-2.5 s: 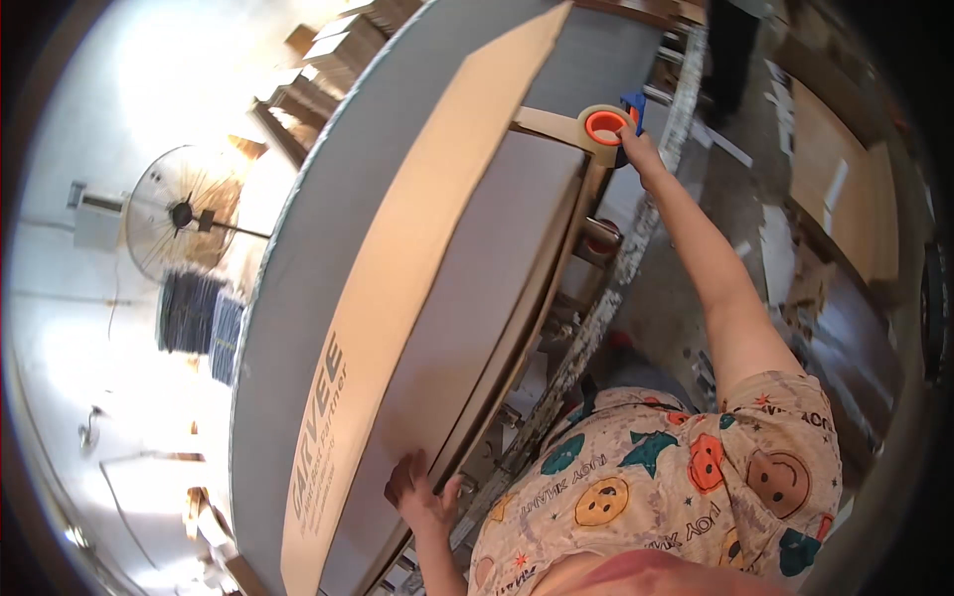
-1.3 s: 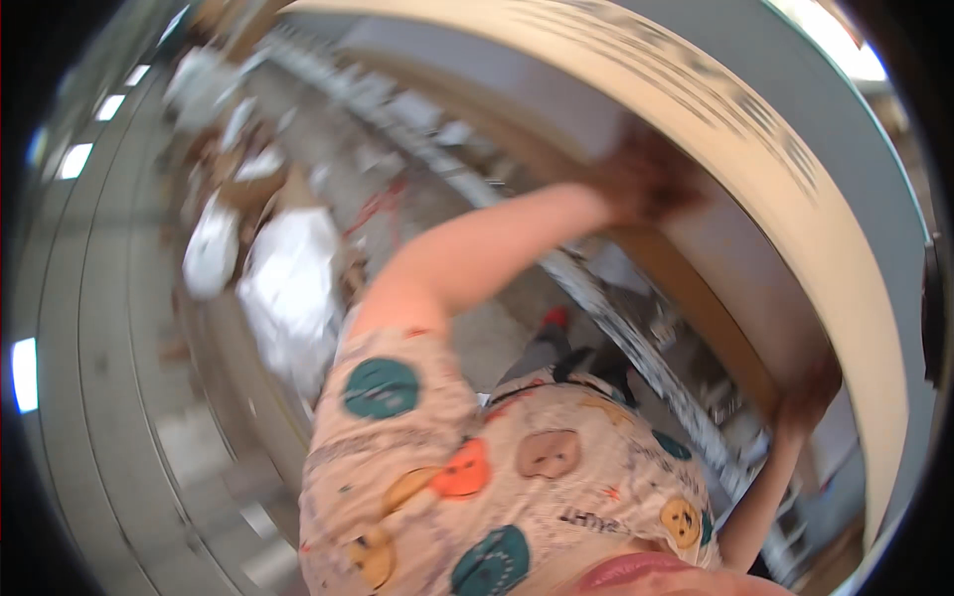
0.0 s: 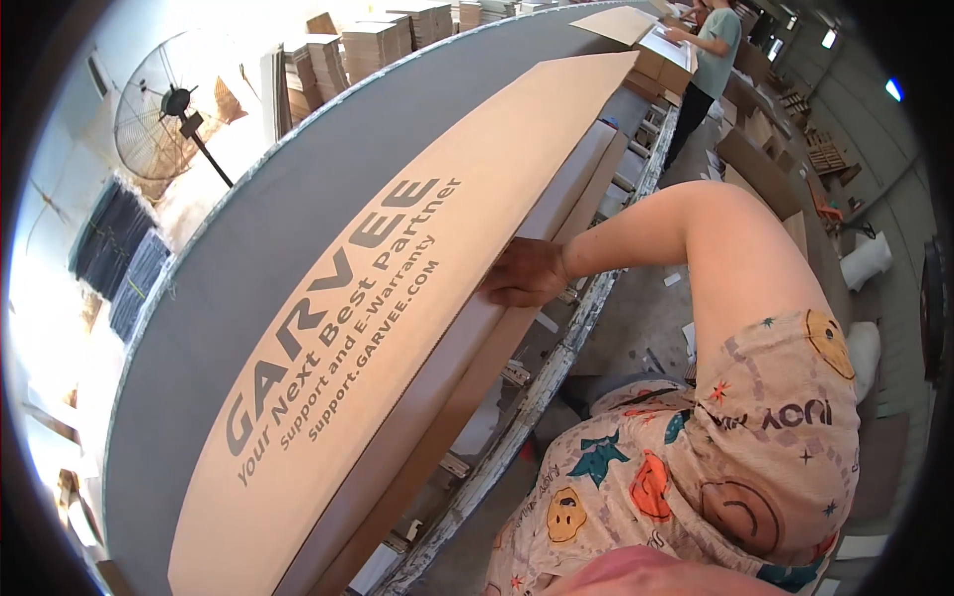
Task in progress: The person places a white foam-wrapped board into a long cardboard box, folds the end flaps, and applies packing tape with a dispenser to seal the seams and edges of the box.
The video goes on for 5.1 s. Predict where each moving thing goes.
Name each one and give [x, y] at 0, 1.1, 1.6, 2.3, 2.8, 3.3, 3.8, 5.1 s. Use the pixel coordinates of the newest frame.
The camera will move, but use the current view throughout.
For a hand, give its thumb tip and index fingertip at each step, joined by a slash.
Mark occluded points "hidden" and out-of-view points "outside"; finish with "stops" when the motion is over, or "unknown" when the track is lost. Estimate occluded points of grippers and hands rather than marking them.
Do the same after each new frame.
long GARVEE cardboard box: [410, 335] [457, 300] [435, 296] [409, 312] [399, 334] [436, 260] [447, 253] [376, 369]
blue and orange tape dispenser: hidden [644, 152] [644, 152] hidden hidden hidden [570, 181] [580, 296]
left hand: outside [469, 358]/[437, 352] [512, 298]/[493, 279] [521, 255]/[500, 264] [482, 268]/[492, 300] [532, 277]/[502, 234] [505, 296]/[484, 256] [510, 282]/[506, 257]
right hand: [498, 300]/[463, 294] [509, 198]/[459, 150] [526, 258]/[493, 234] [408, 200]/[396, 173] [367, 195]/[361, 183] [367, 206]/[355, 192] [547, 182]/[561, 200] [575, 310]/[568, 276]

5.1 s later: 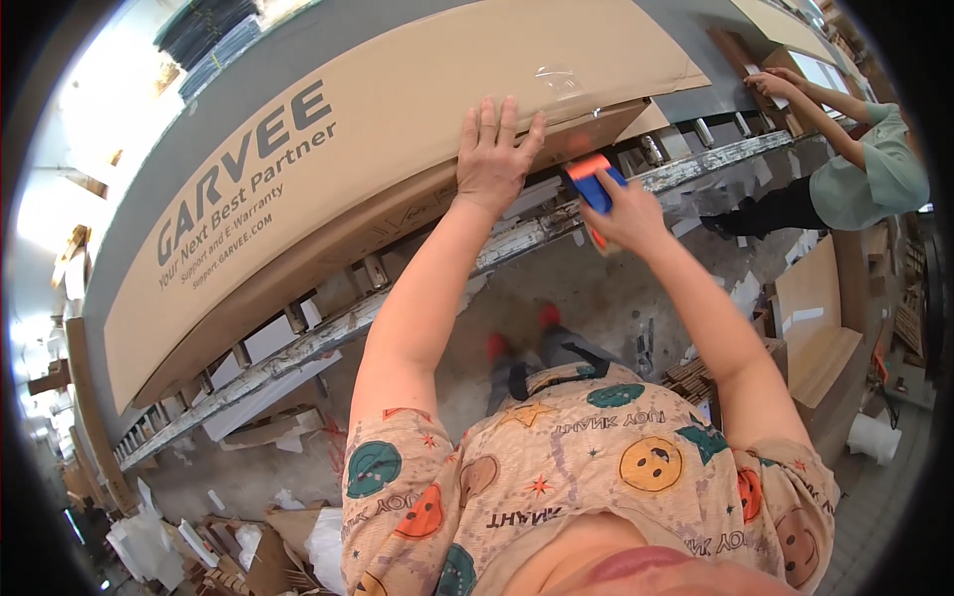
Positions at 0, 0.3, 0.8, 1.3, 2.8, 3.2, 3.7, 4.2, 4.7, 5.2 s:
long GARVEE cardboard box: [365, 156] [344, 155] [309, 191] [265, 227] [177, 288] [179, 300] [180, 300] [164, 319] [164, 315] [176, 319]
blue and orange tape dispenser: [595, 194] [581, 185] [529, 304] [354, 220] [198, 225] stops
left hand: [535, 143]/[541, 116] [535, 144]/[550, 87] [343, 246]/[313, 204] [343, 239]/[318, 213] [210, 356]/[177, 354] [208, 356]/[180, 348] [198, 350]/[185, 350] [180, 370]/[153, 359] [179, 377]/[164, 366] [174, 385]/[162, 374]
right hand: [588, 211]/[603, 178] [559, 184]/[560, 164] [522, 298]/[519, 265] [336, 203]/[366, 165] [207, 309]/[178, 286] [209, 312]/[190, 300] [209, 336]/[178, 330] [204, 345]/[177, 335] [155, 288]/[152, 269] [141, 270]/[148, 253]

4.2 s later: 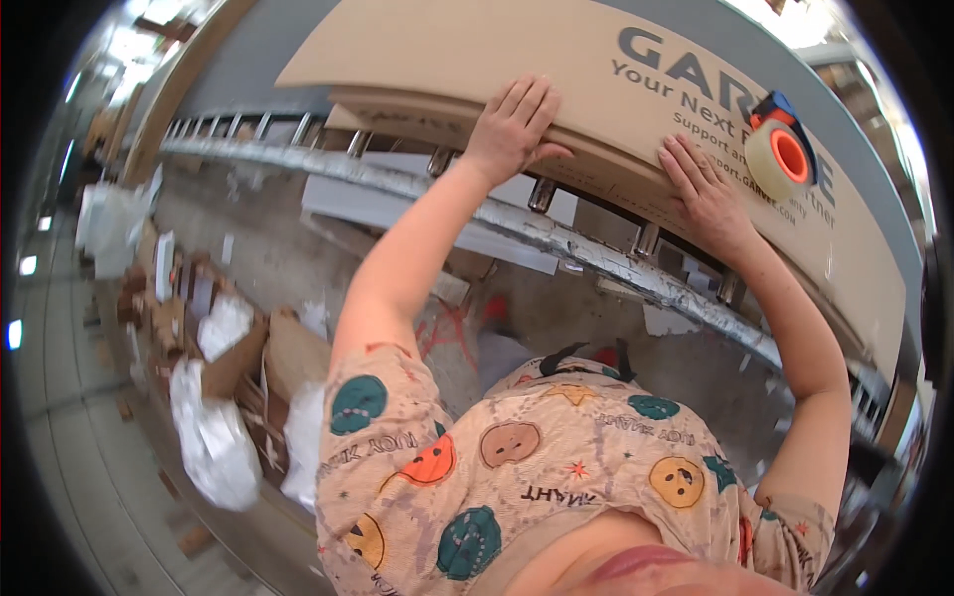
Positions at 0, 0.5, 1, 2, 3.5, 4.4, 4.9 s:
long GARVEE cardboard box: [686, 127] [716, 161] [663, 161] [646, 125] [655, 103] [632, 100] [641, 101]
blue and orange tape dispenser: [780, 149] [780, 149] [780, 149] [751, 156] [528, 245] [343, 167] [362, 190]
left hand: [568, 152]/[558, 98] [570, 160]/[558, 122] [546, 154]/[537, 121] [555, 148]/[570, 113] [417, 120]/[422, 71] [325, 107]/[323, 90] [352, 117]/[338, 76]
right hand: [674, 199]/[668, 151] [613, 54]/[622, 38] [582, 12]/[595, 13] [755, 168]/[751, 174] [498, 226]/[533, 210] [318, 165]/[352, 147] [345, 177]/[379, 161]

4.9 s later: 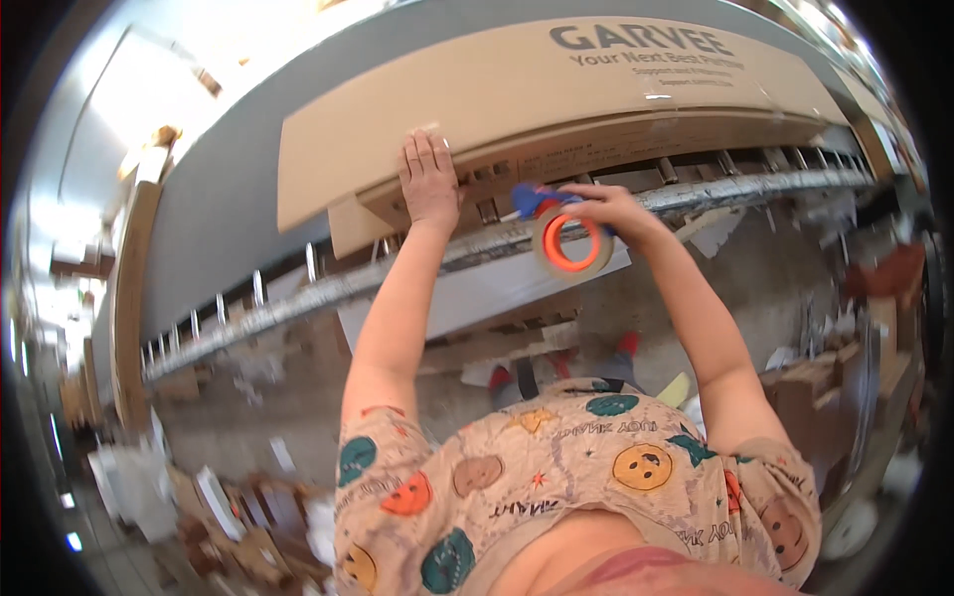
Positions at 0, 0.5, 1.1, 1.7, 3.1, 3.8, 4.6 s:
long GARVEE cardboard box: [634, 82] [605, 75] [605, 75] [605, 75] [598, 104] [685, 76] [636, 73]
blue and orange tape dispenser: [565, 231] [707, 213] [647, 152] [586, 142] [765, 116] [834, 130] [732, 44]
left hand: [462, 184]/[436, 138] [618, 183]/[648, 192] [558, 153]/[586, 141] [444, 175]/[453, 180] [461, 127]/[418, 172] [792, 131]/[788, 108] [724, 130]/[710, 92]
right hand: [570, 212]/[560, 197] [706, 247]/[692, 195] [665, 189]/[642, 142] [613, 165]/[569, 140] [775, 138]/[756, 117] [832, 151]/[824, 129] [726, 27]/[710, 33]

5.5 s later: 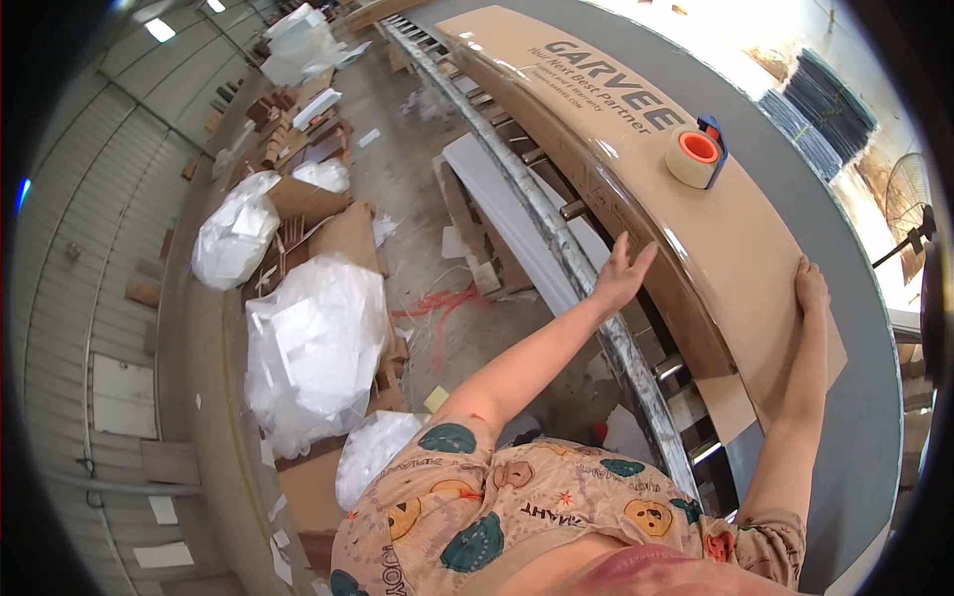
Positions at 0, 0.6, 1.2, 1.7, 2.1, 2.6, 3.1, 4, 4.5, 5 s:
long GARVEE cardboard box: [634, 142] [618, 304] [605, 312] [611, 312] [603, 242] [583, 190] [569, 157] [546, 181] [560, 159] [564, 137]
blue and orange tape dispenser: [698, 152] [698, 152] [698, 152] [698, 152] [698, 152] [698, 152] [599, 130] [594, 304] [583, 338] [740, 280]
left hand: [650, 250]/[620, 235] [572, 407]/[576, 313] [563, 357]/[573, 323] [565, 350]/[575, 315] [590, 348]/[581, 286] [586, 331]/[590, 266] [574, 332]/[581, 272] [557, 298]/[555, 260] [569, 284]/[606, 216] [619, 283]/[636, 235]
right hand: [803, 258]/[807, 269] [672, 389]/[715, 334] [638, 363]/[633, 329] [625, 416]/[608, 414] [641, 336]/[625, 347] [625, 235]/[642, 206] [595, 128]/[615, 158] [582, 301]/[610, 274] [576, 319]/[594, 316] [758, 266]/[737, 261]

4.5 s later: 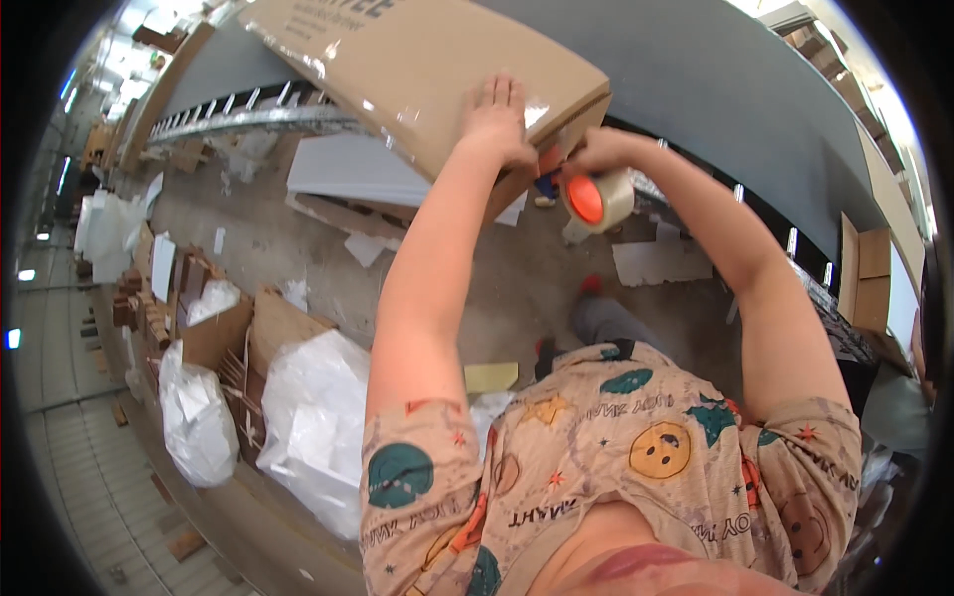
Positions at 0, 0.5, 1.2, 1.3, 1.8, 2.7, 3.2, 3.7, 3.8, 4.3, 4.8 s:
long GARVEE cardboard box: [425, 67] [402, 63] [400, 74] [392, 70] [391, 55] [362, 58] [368, 53] [349, 64] [341, 61] [331, 65] [331, 65]
blue and orange tape dispenser: [589, 191] [649, 41] [593, 100] [579, 112] [345, 221] [609, 55] [571, 102] [470, 141] [398, 201] [310, 208] [275, 198]
left hand: [531, 160]/[514, 79] [576, 123]/[557, 73] [551, 118]/[558, 74] [520, 110]/[533, 75] [490, 113]/[504, 90] [505, 54]/[503, 58] [480, 60]/[482, 59] [500, 45]/[497, 46] [491, 48]/[487, 52] [330, 177]/[334, 178] [263, 157]/[259, 158]
right hand: [570, 179]/[575, 170] [656, 41]/[634, 49] [641, 118]/[625, 124] [636, 123]/[622, 127] [370, 229]/[398, 214] [606, 63]/[593, 74] [558, 118]/[535, 114] [502, 167]/[511, 157] [430, 223]/[452, 201] [347, 190]/[356, 180] [293, 206]/[305, 196]

